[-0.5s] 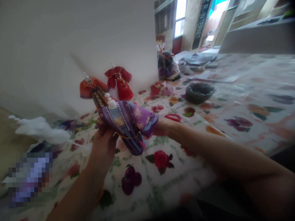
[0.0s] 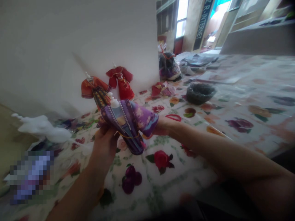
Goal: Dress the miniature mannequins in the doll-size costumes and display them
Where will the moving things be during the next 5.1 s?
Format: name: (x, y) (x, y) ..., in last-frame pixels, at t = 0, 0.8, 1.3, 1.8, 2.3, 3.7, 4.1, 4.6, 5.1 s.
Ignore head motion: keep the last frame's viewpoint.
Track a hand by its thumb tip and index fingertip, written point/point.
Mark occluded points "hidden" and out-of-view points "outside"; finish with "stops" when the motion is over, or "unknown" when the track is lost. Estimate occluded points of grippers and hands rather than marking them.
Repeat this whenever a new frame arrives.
yellow cord belt with pink tassel: (130, 136) (130, 136) (132, 136) (130, 133) (143, 134) (160, 143) (151, 153) (140, 163) (132, 173)
left hand: (119, 124)/(116, 119) (118, 124)/(116, 119) (117, 126)/(114, 123) (112, 130)/(109, 130) (110, 134)/(109, 134) (159, 161)/(161, 165) (142, 168)/(146, 171) (131, 164)/(135, 168) (123, 186)/(125, 191)
right hand: (138, 126)/(136, 123) (141, 126)/(138, 124) (148, 125)/(145, 122) (154, 123)/(151, 122) (155, 124)/(152, 122) (165, 130)/(162, 128) (163, 131)/(162, 130) (157, 148)/(155, 148) (148, 167)/(143, 167)

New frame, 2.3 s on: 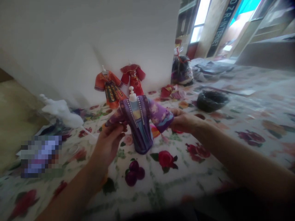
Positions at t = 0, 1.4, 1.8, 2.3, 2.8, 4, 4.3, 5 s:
yellow cord belt with pink tassel: (154, 131) (170, 142) (159, 150) (148, 157) (138, 167) (128, 169) (131, 168) (128, 159)
left hand: (123, 126)/(120, 126) (168, 158)/(168, 163) (150, 162)/(152, 166) (140, 157)/(142, 161) (129, 176)/(129, 182) (111, 178)/(114, 181) (113, 179)/(118, 180) (106, 165)/(106, 169)
right hand: (167, 123)/(164, 121) (177, 129)/(174, 128) (174, 131)/(173, 130) (165, 146)/(163, 146) (154, 163)/(148, 162) (140, 166)/(140, 168) (142, 162)/(147, 162) (147, 155)/(145, 152)

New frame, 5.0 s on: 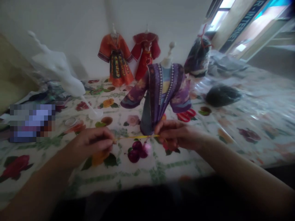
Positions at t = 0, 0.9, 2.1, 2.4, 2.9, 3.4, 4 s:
yellow cord belt with pink tassel: (137, 137) (138, 136) (145, 137) (146, 137) (150, 138) (152, 136) (154, 136)
left hand: (112, 141)/(112, 145) (118, 136)/(116, 140) (127, 129)/(121, 132) (126, 130)/(123, 131) (134, 138)/(135, 134) (134, 137)/(131, 135) (133, 137)/(133, 136)
right hand: (161, 136)/(156, 133) (158, 139)/(159, 140) (163, 140)/(163, 141) (166, 140)/(164, 140) (169, 137)/(168, 138) (169, 138)/(168, 139) (172, 136)/(172, 137)

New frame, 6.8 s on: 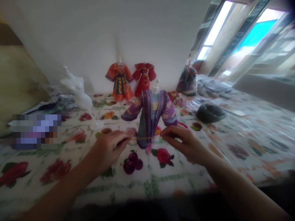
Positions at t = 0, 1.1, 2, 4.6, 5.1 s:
miniature mannequin in purple robe: (151, 117) (151, 117) (150, 115) (150, 169) (147, 166)
yellow cord belt with pink tassel: (147, 138) (152, 117) (148, 113) hidden hidden
left hand: (131, 139)/(134, 139) (133, 117)/(132, 119) (138, 109)/(135, 111) (153, 165)/(157, 168) (148, 158)/(156, 151)
right hand: (163, 137)/(161, 138) (170, 117)/(169, 119) (161, 111)/(160, 111) (165, 198)/(163, 191) (170, 197)/(155, 177)

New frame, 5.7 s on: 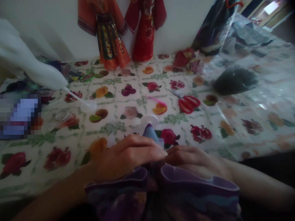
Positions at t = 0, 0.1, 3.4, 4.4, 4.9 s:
miniature mannequin in purple robe: (154, 179) (154, 179) hidden hidden (165, 193)
right hand: (190, 213)/(167, 194) (190, 209)/(165, 193) (171, 107)/(164, 96) unknown

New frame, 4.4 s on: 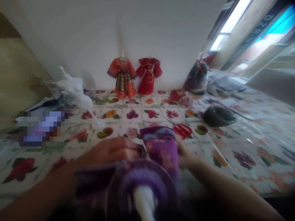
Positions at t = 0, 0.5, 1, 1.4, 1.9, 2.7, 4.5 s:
miniature mannequin in purple robe: hidden (153, 194) (150, 189) (144, 197) (141, 193) (141, 191) (138, 189)
yellow cord belt with pink tassel: hidden hidden (149, 172) (143, 180) (138, 179) hidden (136, 182)

